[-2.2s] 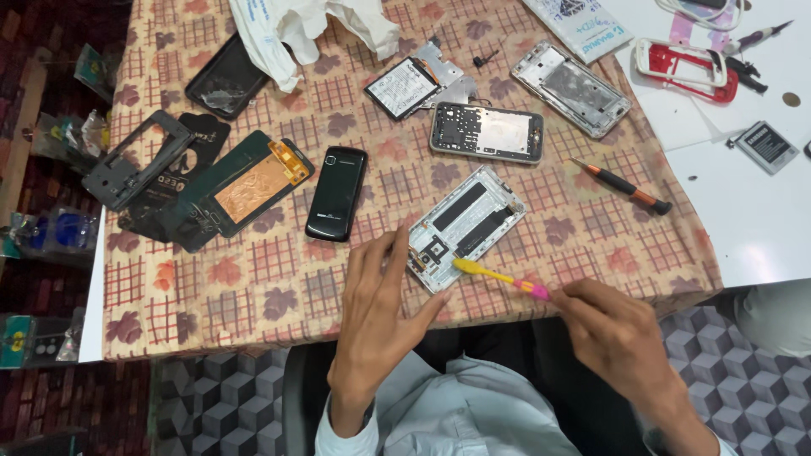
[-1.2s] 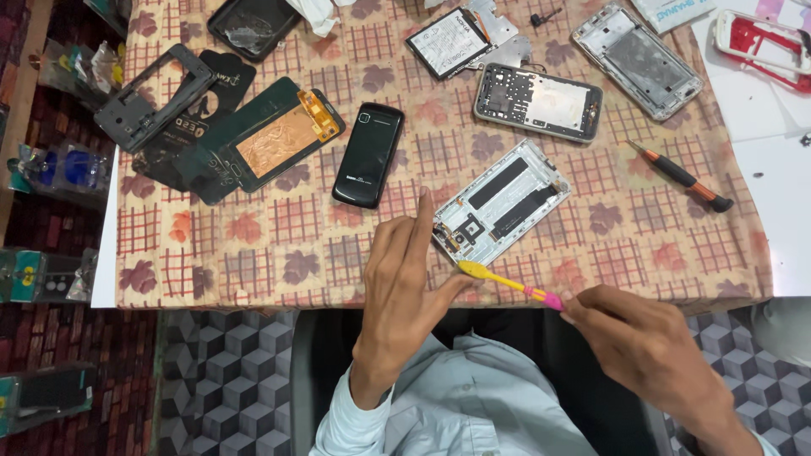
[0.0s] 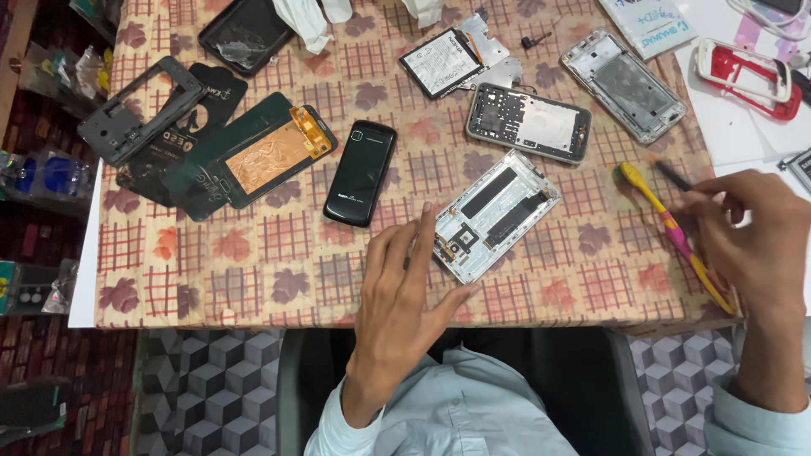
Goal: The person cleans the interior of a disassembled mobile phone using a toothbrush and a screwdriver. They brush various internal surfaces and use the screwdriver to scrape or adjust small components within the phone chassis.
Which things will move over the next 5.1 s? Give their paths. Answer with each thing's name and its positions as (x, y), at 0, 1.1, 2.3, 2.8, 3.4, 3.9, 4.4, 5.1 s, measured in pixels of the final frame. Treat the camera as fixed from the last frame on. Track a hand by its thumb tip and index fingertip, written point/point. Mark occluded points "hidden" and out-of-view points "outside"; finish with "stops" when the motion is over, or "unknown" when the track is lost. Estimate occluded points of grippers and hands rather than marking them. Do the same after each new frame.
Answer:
black and orange screwdriver: (694, 194) (578, 272) (512, 230) (519, 255) (512, 251) (509, 248) (511, 248) (515, 245)
left hand: (469, 291)/(427, 208) (475, 291)/(426, 210) (471, 293)/(429, 213) (474, 293)/(431, 211) (472, 294)/(434, 220) stops
right hand: (687, 195)/(700, 196) (592, 274)/(605, 253) (507, 260)/(565, 209) (513, 281)/(578, 251) (508, 276)/(576, 235) (506, 273)/(574, 230) (508, 274)/(571, 233) (503, 271)/(562, 238)

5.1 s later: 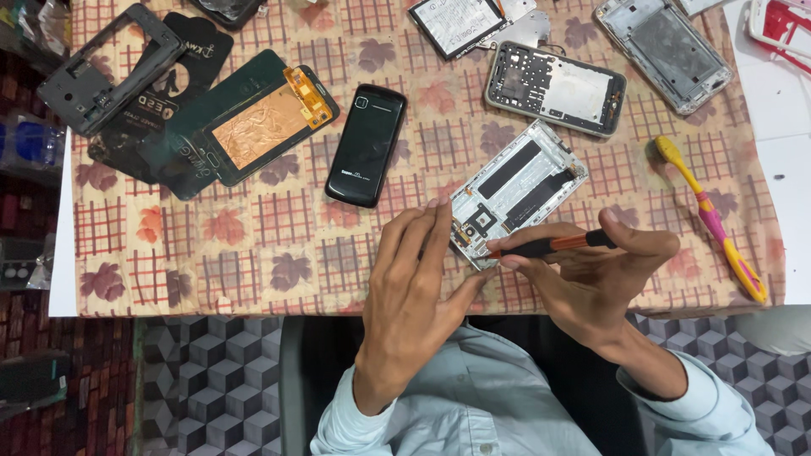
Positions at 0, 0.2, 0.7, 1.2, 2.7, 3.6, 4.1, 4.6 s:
black and orange screwdriver: (549, 246) (552, 248) (550, 245) (547, 240) (551, 229) (552, 211) (553, 207) (554, 202)
left hand: (481, 276)/(445, 203) (484, 275)/(446, 203) (482, 278)/(446, 205) (483, 277)/(447, 207) (483, 277)/(446, 207) (491, 272)/(449, 200) (496, 272)/(453, 198) (498, 271)/(454, 199)
right hand: (519, 255)/(596, 227) (524, 256)/(602, 225) (520, 255)/(598, 218) (515, 252)/(591, 215) (520, 237)/(589, 199) (522, 226)/(584, 173) (522, 222)/(583, 168) (526, 218)/(586, 163)

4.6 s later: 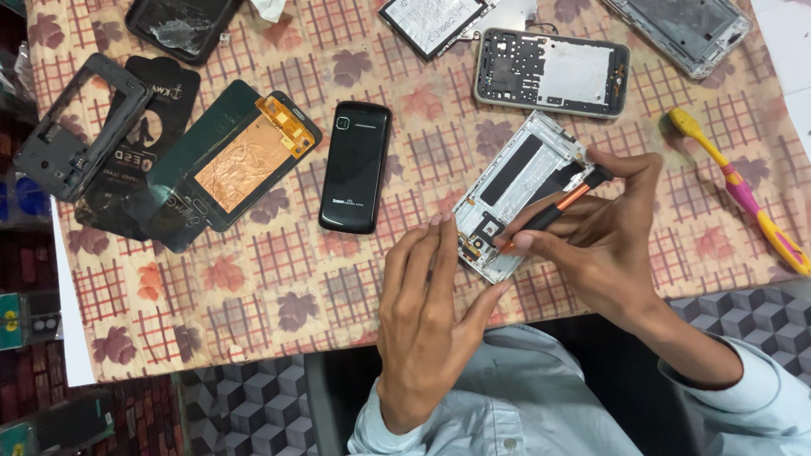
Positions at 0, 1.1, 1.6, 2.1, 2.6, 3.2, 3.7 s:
black and orange screwdriver: (554, 210) (554, 212) (559, 213) (555, 212) (560, 215) (564, 212) (640, 176)
right hand: (525, 229)/(585, 165) (524, 230)/(584, 167) (529, 232)/(589, 169) (526, 231)/(583, 170) (529, 236)/(591, 174) (533, 230)/(594, 169) (622, 208)/(684, 117)

